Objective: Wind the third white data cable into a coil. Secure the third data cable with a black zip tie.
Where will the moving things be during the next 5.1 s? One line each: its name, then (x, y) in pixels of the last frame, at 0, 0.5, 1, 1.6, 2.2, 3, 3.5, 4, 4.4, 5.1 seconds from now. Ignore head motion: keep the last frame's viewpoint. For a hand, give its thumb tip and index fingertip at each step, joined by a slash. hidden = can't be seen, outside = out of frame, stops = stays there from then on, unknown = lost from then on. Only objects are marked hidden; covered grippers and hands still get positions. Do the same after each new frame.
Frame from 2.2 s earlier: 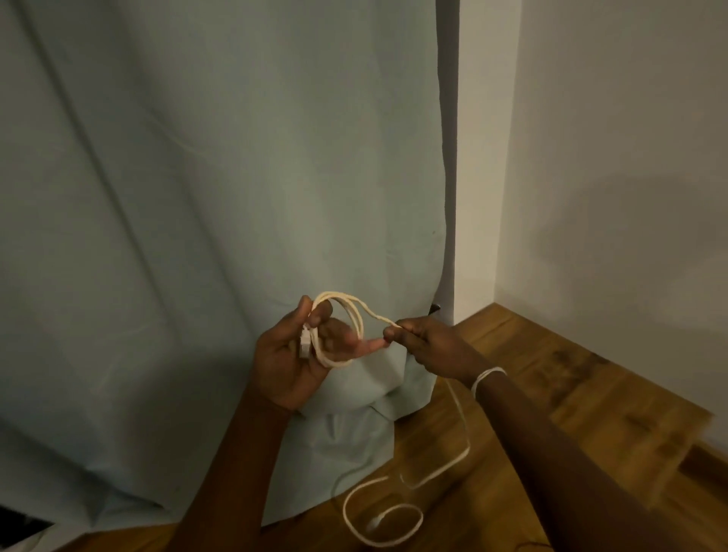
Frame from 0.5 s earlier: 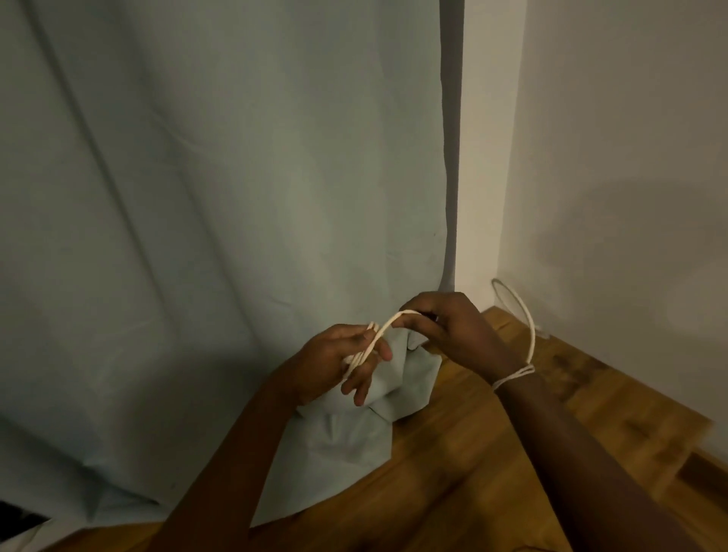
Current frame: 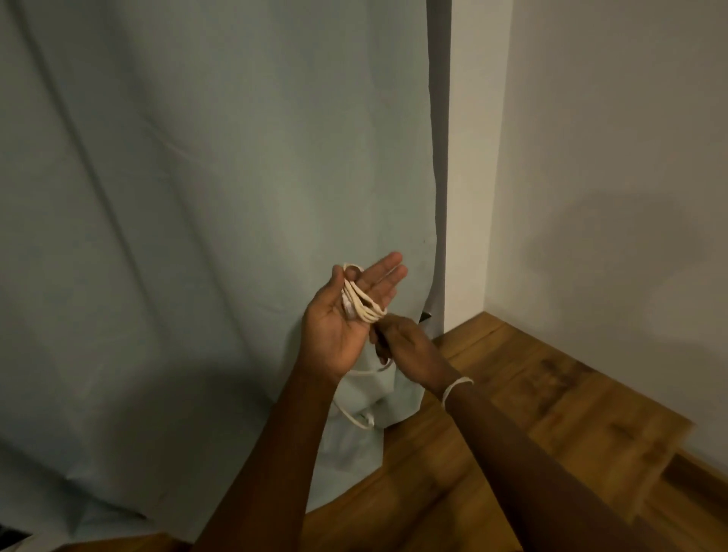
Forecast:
white data cable: (362, 298) (361, 314) (320, 313) (351, 307) (370, 322) (385, 330) (412, 337) (455, 365) (459, 366) (450, 371)
black zip tie: outside outside outside outside outside outside outside outside outside (505, 525)
left hand: (347, 268)/(368, 279) (386, 334)/(379, 325) (343, 321)/(336, 334) (340, 276)/(371, 283) (392, 343)/(385, 338) (377, 305)/(376, 332) (414, 311)/(434, 334) (453, 327)/(470, 345) (445, 339)/(458, 360) (438, 344)/(450, 364)
right hand: (380, 318)/(373, 345) (401, 381)/(386, 369) (412, 363)/(407, 368) (353, 346)/(352, 355) (402, 361)/(392, 370) (407, 296)/(380, 293) (420, 291)/(421, 321) (459, 322)/(455, 346) (486, 399)/(474, 407) (513, 540)/(504, 544)

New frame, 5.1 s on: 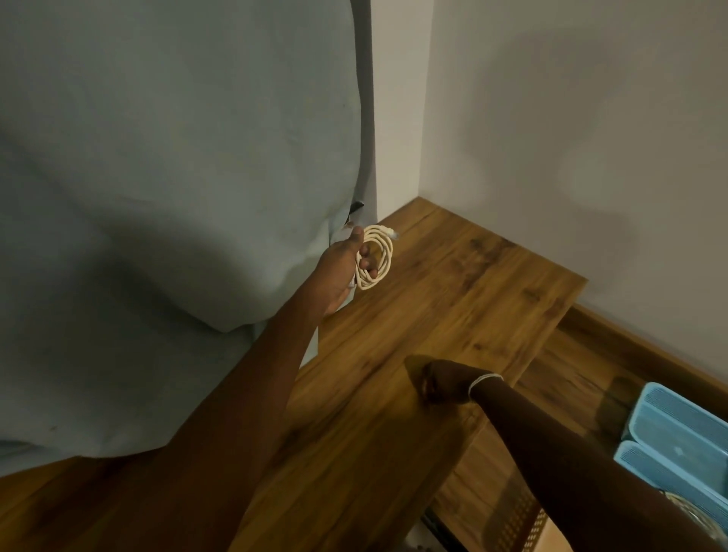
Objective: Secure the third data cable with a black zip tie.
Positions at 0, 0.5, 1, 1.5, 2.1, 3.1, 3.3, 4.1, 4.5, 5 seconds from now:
white data cable: (374, 256) (363, 232) (361, 210) (365, 226) (341, 235) (335, 239) (334, 236) (335, 226) stops
black zip tie: (427, 387) (371, 224) (348, 209) (336, 205) (331, 221) (344, 201) stops
left hand: (360, 229)/(374, 249) (343, 209)/(357, 224) (344, 205)/(357, 228) (355, 210)/(345, 222) (321, 201)/(316, 211) (340, 203)/(342, 193) stops
right hand: (434, 394)/(427, 398) (381, 229)/(368, 224) (352, 227)/(355, 226) (350, 225)/(338, 224) (340, 223)/(347, 217) (356, 214)/(354, 204) (362, 213)/(359, 200) stops

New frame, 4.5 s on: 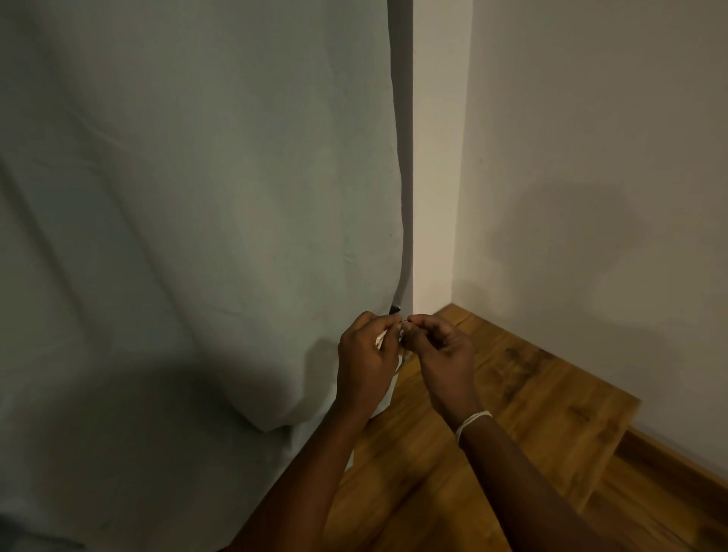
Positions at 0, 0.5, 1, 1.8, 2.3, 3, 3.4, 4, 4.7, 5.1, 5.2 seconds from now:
white data cable: (389, 343) (386, 339) (384, 344) (395, 361) (402, 359) (404, 361) (408, 368) (436, 377) (440, 373) (438, 367) (437, 365)
black zip tie: (404, 323) (402, 322) (396, 331) (410, 334) (415, 336) (422, 352) (429, 359) (443, 348) (448, 342) stops
left hand: (397, 323)/(396, 314) (396, 321)/(397, 313) (389, 325)/(391, 322) (405, 332)/(411, 328) (417, 338)/(416, 333) (428, 351)/(421, 350) (432, 359)/(428, 362) (439, 350)/(439, 353) (454, 356)/(445, 346) (451, 349)/(443, 340) (449, 350)/(442, 342)
right hand: (411, 328)/(407, 319) (409, 326)/(404, 316) (403, 332)/(398, 321) (415, 323)/(411, 335) (435, 318)/(421, 326) (443, 329)/(430, 336) (446, 335)/(436, 348) (451, 338)/(440, 341) (459, 328)/(447, 326) (464, 322)/(449, 328) (457, 330)/(447, 327)

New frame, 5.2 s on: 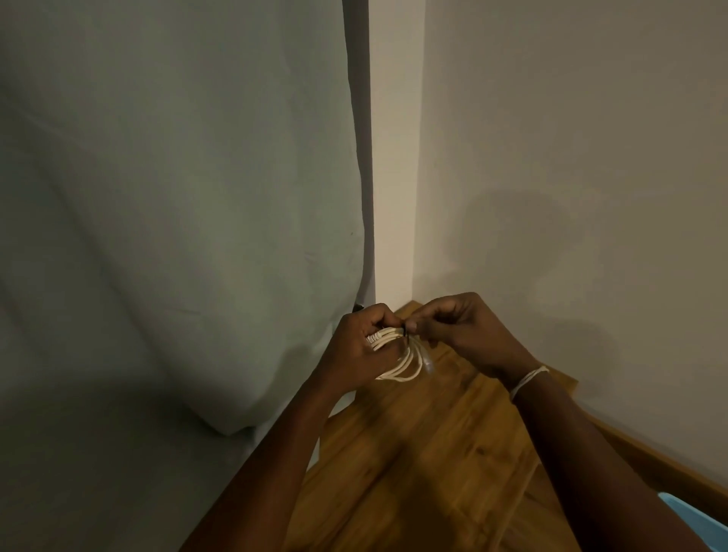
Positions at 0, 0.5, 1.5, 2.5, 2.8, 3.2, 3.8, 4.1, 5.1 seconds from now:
white data cable: (395, 354) (398, 354) (393, 351) (388, 330) (390, 332) (393, 333) (397, 337) (401, 340) (415, 333)
black zip tie: (405, 331) (411, 336) (403, 327) (402, 315) (404, 317) (408, 316) (407, 315) (405, 317) (426, 308)
left hand: (406, 339)/(399, 332) (415, 346)/(406, 338) (405, 336)/(394, 329) (410, 323)/(397, 316) (408, 326)/(396, 316) (414, 324)/(403, 315) (405, 313)/(403, 313) (399, 310)/(397, 314) (413, 301)/(410, 298)
right hand: (413, 319)/(404, 318) (420, 330)/(418, 324) (418, 320)/(421, 316) (412, 314)/(402, 311) (415, 314)/(404, 313) (419, 316)/(410, 312) (417, 317)/(410, 311) (414, 319)/(407, 299) (429, 312)/(426, 293)

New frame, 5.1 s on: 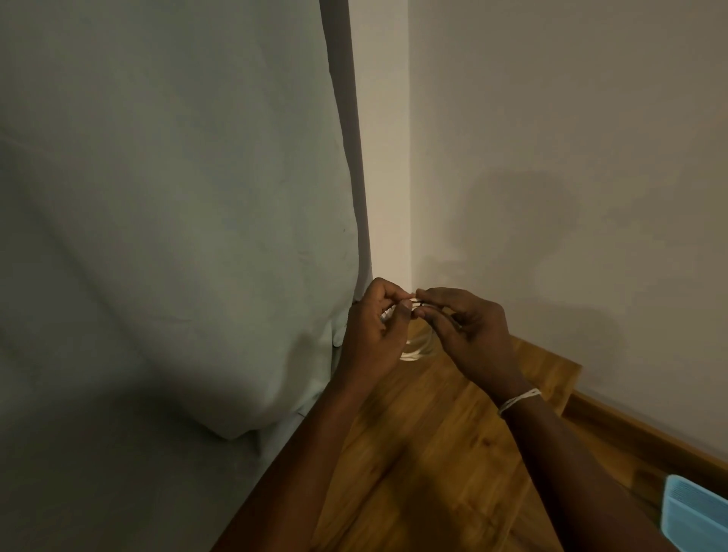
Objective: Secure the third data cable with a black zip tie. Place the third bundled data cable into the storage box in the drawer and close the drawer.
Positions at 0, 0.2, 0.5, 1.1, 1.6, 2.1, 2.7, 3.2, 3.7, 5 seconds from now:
white data cable: (411, 329) (416, 328) (428, 334) (552, 402) outside outside outside outside (700, 522) hidden
black zip tie: (420, 304) (422, 301) (431, 304) (550, 373) outside outside outside outside (695, 496) hidden
wooden drawer: (626, 467) (626, 467) (626, 467) (626, 467) (626, 467) (626, 467) (626, 467) outside (685, 516) (548, 482)
left hand: (405, 297)/(402, 295) (404, 295)/(406, 296) (412, 304)/(416, 304) (534, 385)/(532, 375) outside outside outside outside (560, 485)/(554, 457) (498, 484)/(504, 450)
right hand: (422, 308)/(419, 289) (425, 309)/(423, 290) (438, 311)/(433, 298) (556, 379)/(558, 359) outside outside outside outside outside (554, 496)/(540, 488)

